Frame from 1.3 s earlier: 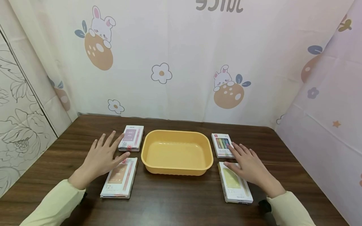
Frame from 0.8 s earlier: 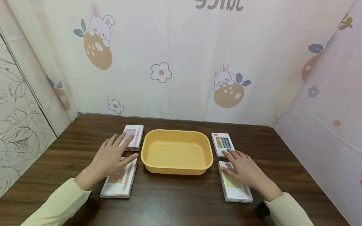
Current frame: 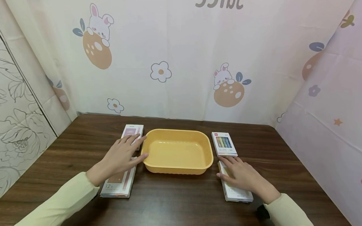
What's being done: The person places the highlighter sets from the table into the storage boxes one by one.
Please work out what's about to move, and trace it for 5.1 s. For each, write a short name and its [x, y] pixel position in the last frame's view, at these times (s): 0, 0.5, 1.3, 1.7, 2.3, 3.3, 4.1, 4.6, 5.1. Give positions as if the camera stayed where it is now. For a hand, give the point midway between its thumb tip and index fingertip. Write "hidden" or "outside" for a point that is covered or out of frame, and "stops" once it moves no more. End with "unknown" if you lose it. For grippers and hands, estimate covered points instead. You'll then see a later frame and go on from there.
yellow-green highlighter box: [235, 183] [235, 183] [235, 183] [235, 182] [236, 178] [230, 158] [212, 148] [201, 146] [196, 148]
right hand: [224, 166] [222, 168] [223, 170] [223, 171] [224, 166] [219, 146] [202, 137] [191, 135] [186, 137]

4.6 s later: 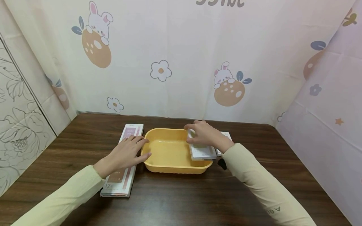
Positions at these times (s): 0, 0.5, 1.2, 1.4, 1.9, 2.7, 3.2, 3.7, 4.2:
yellow-green highlighter box: [201, 146] [196, 148] [194, 152] [194, 153] stops
right hand: [191, 135] [186, 137] [184, 143] [184, 145] [183, 146] [183, 146] [184, 146] [186, 144] [192, 138]

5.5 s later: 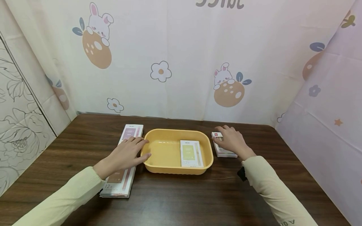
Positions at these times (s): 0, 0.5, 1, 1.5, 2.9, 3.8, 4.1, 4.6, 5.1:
multicolor highlighter box: [225, 144] [225, 144] [225, 144] [224, 144] [227, 142] [221, 137] [215, 139] [202, 143] [195, 146]
right hand: [220, 134] [223, 138] [222, 138] [221, 139] [224, 134] [219, 130] [212, 132] [199, 136] [192, 138]

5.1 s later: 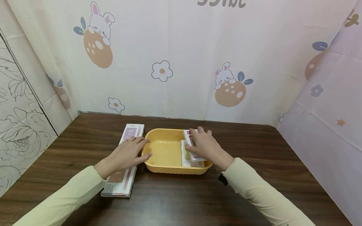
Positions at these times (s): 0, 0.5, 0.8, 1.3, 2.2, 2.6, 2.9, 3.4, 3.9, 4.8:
right hand: [193, 138] [190, 141] [190, 142] [190, 146] [191, 146] [196, 139] [202, 137] [209, 138] [212, 141] [213, 141]

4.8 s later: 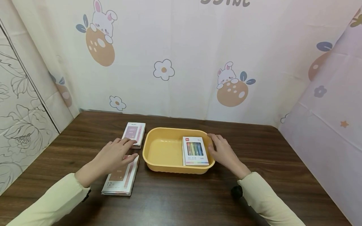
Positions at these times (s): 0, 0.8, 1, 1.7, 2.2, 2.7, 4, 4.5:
orange highlighter box: [121, 175] [121, 175] [121, 175] [121, 175] [121, 175] [121, 172] [127, 150] [138, 145]
left hand: [142, 150] [144, 161] [144, 162] [143, 161] [142, 161] [140, 158] [148, 137] [158, 133]

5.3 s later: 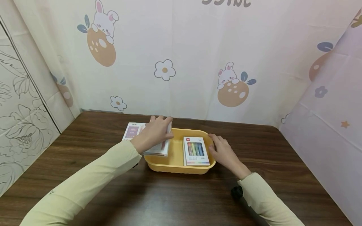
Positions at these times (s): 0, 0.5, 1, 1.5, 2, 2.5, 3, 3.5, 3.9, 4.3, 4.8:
orange highlighter box: [158, 139] [164, 144] [165, 148] [165, 151] stops
left hand: [177, 127] [181, 133] [183, 138] [183, 142] [182, 145] [182, 146] [182, 146] [181, 143] [176, 137] [168, 131] [156, 126]

